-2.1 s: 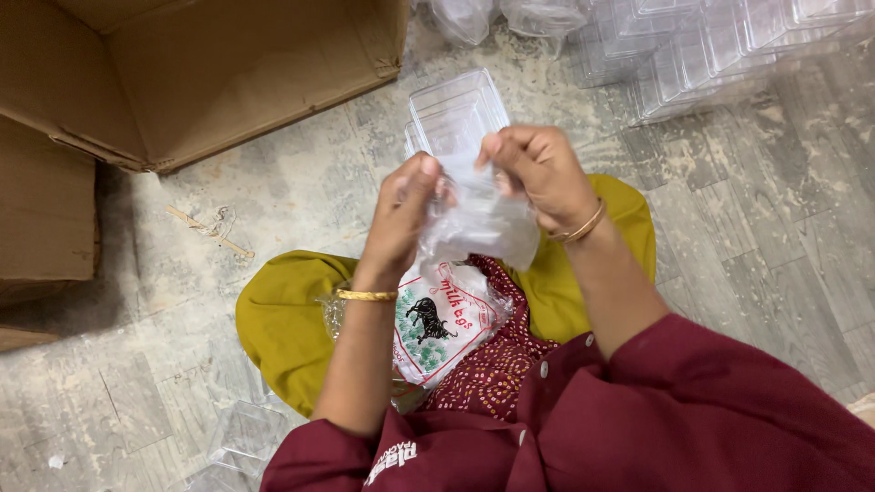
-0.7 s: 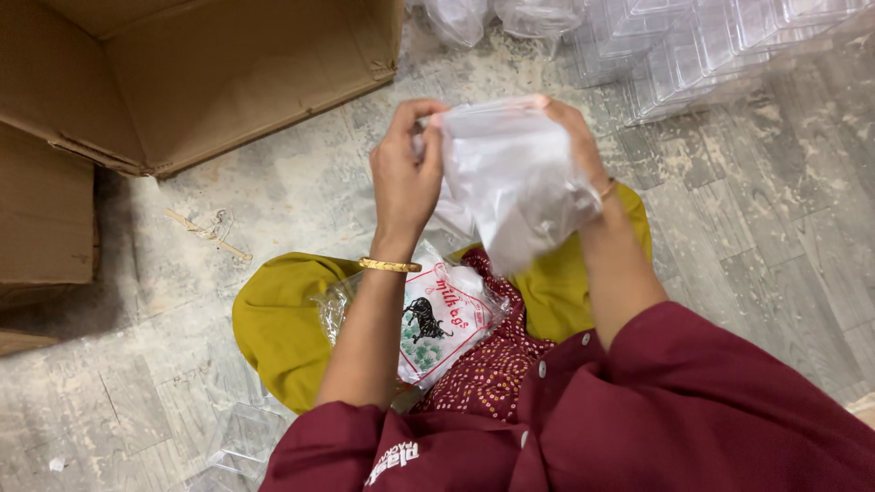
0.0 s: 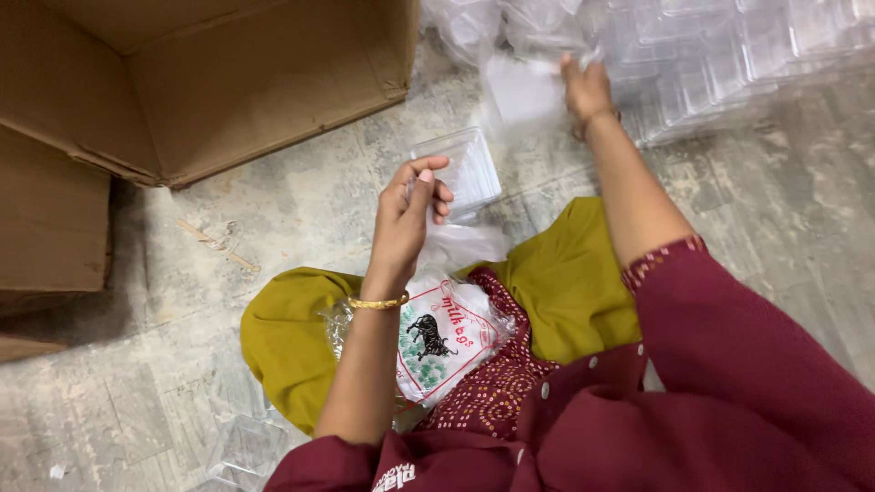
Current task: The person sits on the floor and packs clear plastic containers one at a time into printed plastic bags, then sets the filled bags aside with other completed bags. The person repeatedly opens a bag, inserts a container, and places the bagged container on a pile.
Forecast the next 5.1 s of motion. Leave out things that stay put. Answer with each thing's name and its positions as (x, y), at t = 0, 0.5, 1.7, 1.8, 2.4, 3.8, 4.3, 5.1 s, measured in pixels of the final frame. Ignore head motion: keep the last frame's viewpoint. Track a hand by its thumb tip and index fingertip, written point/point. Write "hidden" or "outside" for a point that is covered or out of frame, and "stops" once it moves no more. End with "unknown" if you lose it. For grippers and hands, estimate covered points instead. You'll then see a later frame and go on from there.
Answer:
clear plastic container: (458, 167) (458, 167) (458, 167) (458, 167) (458, 167) (450, 253) (543, 122) (485, 96)
thin translucent plastic bag: hidden hidden (471, 255) (473, 253) (465, 191) (435, 268) (546, 132) (485, 102)
left hand: (428, 173)/(444, 165) (428, 160)/(458, 161) (448, 190)/(456, 204) (448, 192)/(460, 210) (407, 146)/(394, 155) (488, 208)/(483, 190) (452, 192)/(441, 172) (455, 185)/(457, 176)
right hand: (558, 43)/(569, 63) (506, 159)/(494, 143) (483, 187)/(471, 185) (487, 184)/(477, 183) (491, 118)/(476, 112) (502, 234)/(444, 174) (560, 104)/(558, 107) (477, 193)/(474, 186)

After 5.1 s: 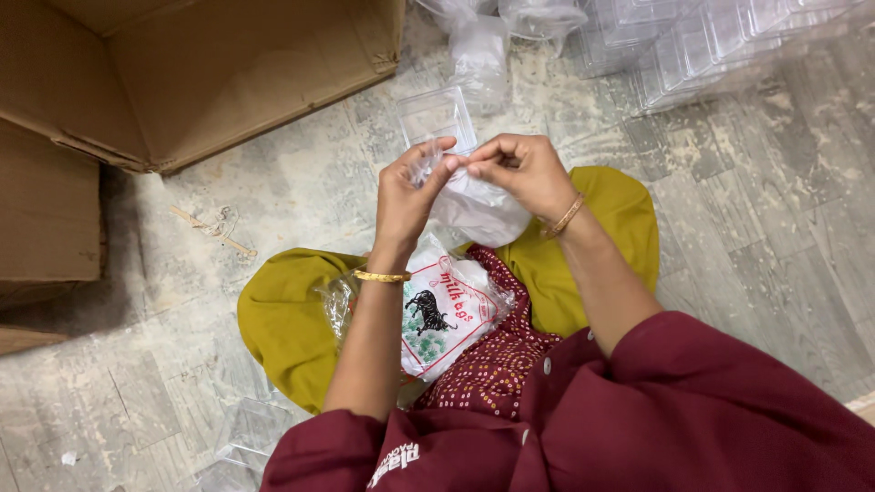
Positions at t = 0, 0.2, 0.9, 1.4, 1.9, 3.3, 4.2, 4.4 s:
clear plastic container: (436, 119) (436, 119) (436, 119) (436, 119) (446, 159) (482, 42) stops
thin translucent plastic bag: (474, 205) (472, 205) (461, 160) (451, 166) (459, 174) (482, 44) stops
thin translucent plastic bag: hidden hidden hidden hidden hidden (470, 204) (447, 180) (447, 176)
left hand: (449, 159)/(451, 149) (451, 160)/(445, 162) (412, 129)/(401, 143) (398, 119)/(407, 121) (408, 149)/(407, 147) (441, 165)/(442, 157) (404, 140)/(399, 136) (406, 139)/(411, 139)
right hand: (471, 166)/(468, 160) (479, 162)/(474, 160) (497, 93)/(490, 95) (482, 96)/(477, 90) (498, 120)/(482, 126) (466, 166)/(462, 164) (470, 121)/(453, 116) (479, 122)/(464, 116)

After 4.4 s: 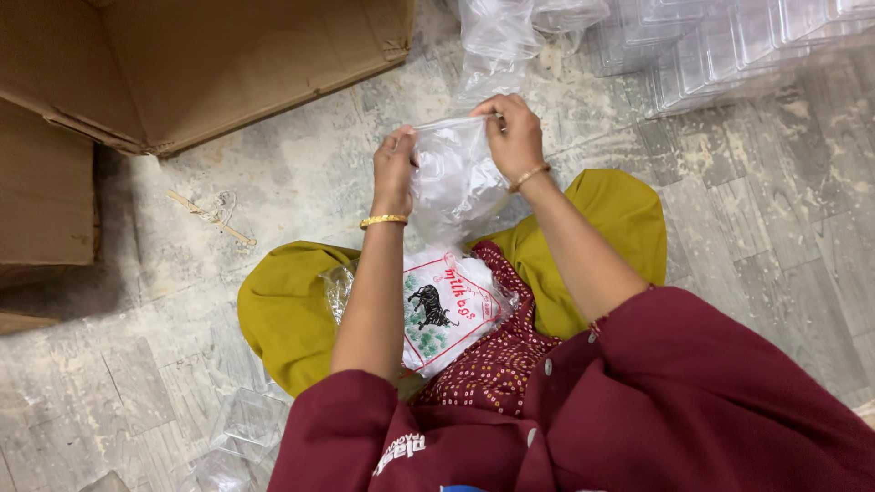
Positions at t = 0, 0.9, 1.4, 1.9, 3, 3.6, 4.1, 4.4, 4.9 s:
clear plastic container: (447, 156) (459, 177) (509, 175) hidden hidden hidden hidden hidden hidden
thin translucent plastic bag: (455, 172) (466, 186) (501, 182) hidden hidden hidden hidden hidden hidden
clear plastic container: hidden hidden hidden hidden (449, 161) (449, 161) (450, 166) (465, 170) (497, 147)
thin translucent plastic bag: hidden hidden hidden (467, 178) (470, 214) (450, 155) (451, 175) (465, 178) (483, 152)
left hand: (414, 132)/(419, 133) (419, 162)/(422, 151) (444, 160)/(442, 157) (435, 158)/(449, 148) (423, 183)/(423, 192) (415, 113)/(424, 109) (406, 143)/(417, 140) (444, 101)/(440, 99) (320, 122)/(322, 119)
right hand: (491, 119)/(476, 112) (493, 129)/(475, 138) (537, 125)/(517, 134) unknown

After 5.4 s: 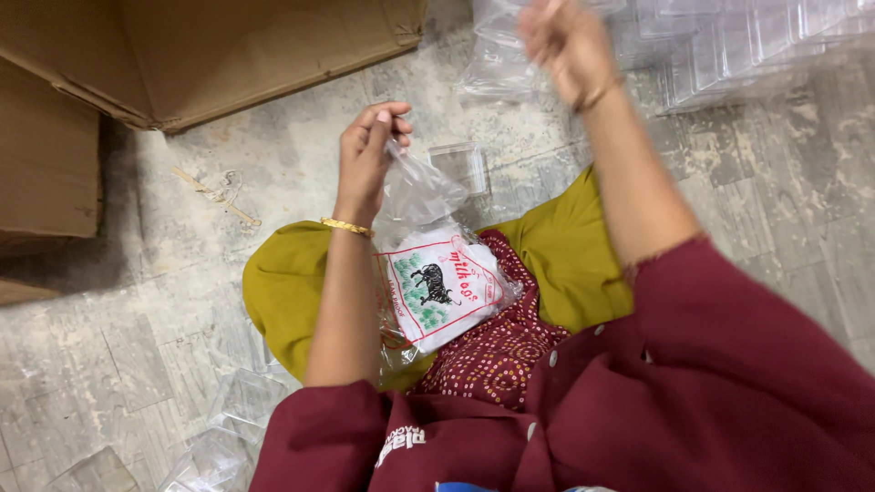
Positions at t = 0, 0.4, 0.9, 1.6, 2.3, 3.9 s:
thin translucent plastic bag: (417, 189) (436, 196) (440, 205) (454, 184) (461, 186) hidden
left hand: (388, 112)/(407, 108) (431, 114)/(447, 118) (422, 123)/(437, 134) (444, 136)/(452, 160) (430, 146)/(417, 134) (443, 208)/(426, 181)
right hand: outside (445, 170)/(439, 146) (453, 173)/(450, 156) (482, 139)/(475, 141) (472, 128)/(452, 118) outside

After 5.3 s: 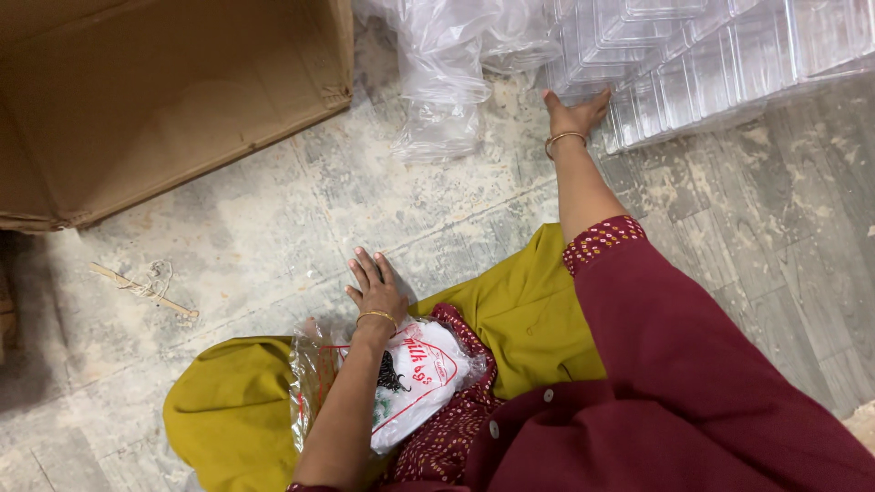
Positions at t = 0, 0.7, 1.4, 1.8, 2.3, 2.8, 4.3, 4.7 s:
printed packet of milk bags: (406, 376) (406, 376) (325, 398) (332, 414) (335, 433) (336, 428) (326, 478) (318, 481)
stack of clear plastic containers: (602, 44) (535, 156) (332, 325) (284, 453) stops
left hand: (405, 297)/(375, 253) (403, 275)/(377, 235) (318, 294)/(319, 284) (316, 308)/(317, 293) (308, 341)/(327, 305) (312, 341)/(333, 306) (353, 369)/(352, 353) (344, 380)/(349, 358)
right hand: (538, 81)/(623, 73) (473, 175)/(540, 132) (390, 262)/(420, 184) (434, 270)/(433, 256) (384, 333)/(367, 320) (366, 343)/(358, 320) (376, 363)/(386, 355) (394, 345)/(398, 335)

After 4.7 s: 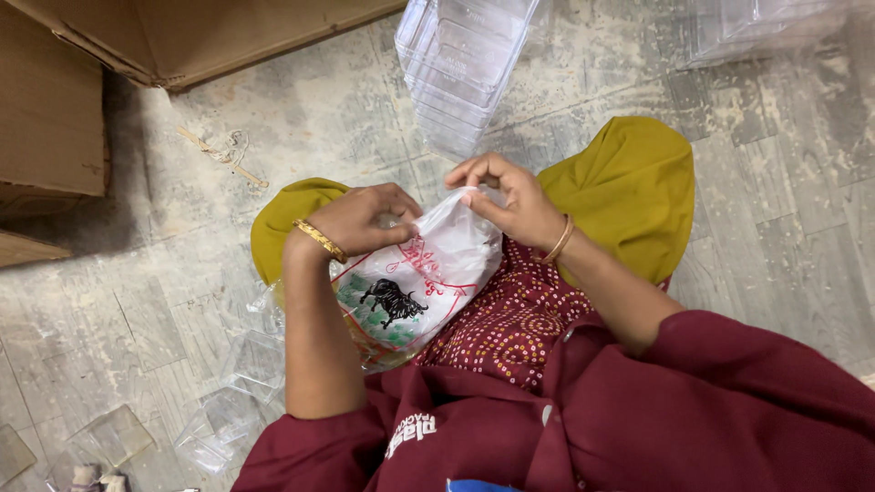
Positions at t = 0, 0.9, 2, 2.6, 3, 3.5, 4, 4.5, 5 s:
printed packet of milk bags: (394, 291) (388, 313) (321, 316) stops
bunch of thin translucent plastic bags: (458, 232) (506, 209) (436, 248) (467, 217) (469, 165) (470, 189) (454, 202) (431, 207) (417, 190)
thin translucent plastic bag: hidden hidden hidden hidden hidden (507, 183) (499, 83) (489, 102) (525, 135)
clear plastic container: (465, 34) (465, 34) (465, 34) (465, 34) (465, 34) (465, 34) (465, 34) (465, 34) (536, 90)
left hand: (410, 236)/(412, 223) (417, 267)/(411, 254) (434, 203)/(449, 191) (434, 131)/(449, 125) (425, 124)/(417, 131) (425, 116)/(453, 137) (399, 77)/(389, 97) (380, 36)/(392, 33) (441, 11)/outside
right hand: (464, 198)/(468, 190) (540, 167)/(533, 163) (467, 276)/(442, 222) (485, 154)/(486, 155) (497, 123)/(493, 114) (514, 107)/(492, 116) outside outside outside/(496, 10)

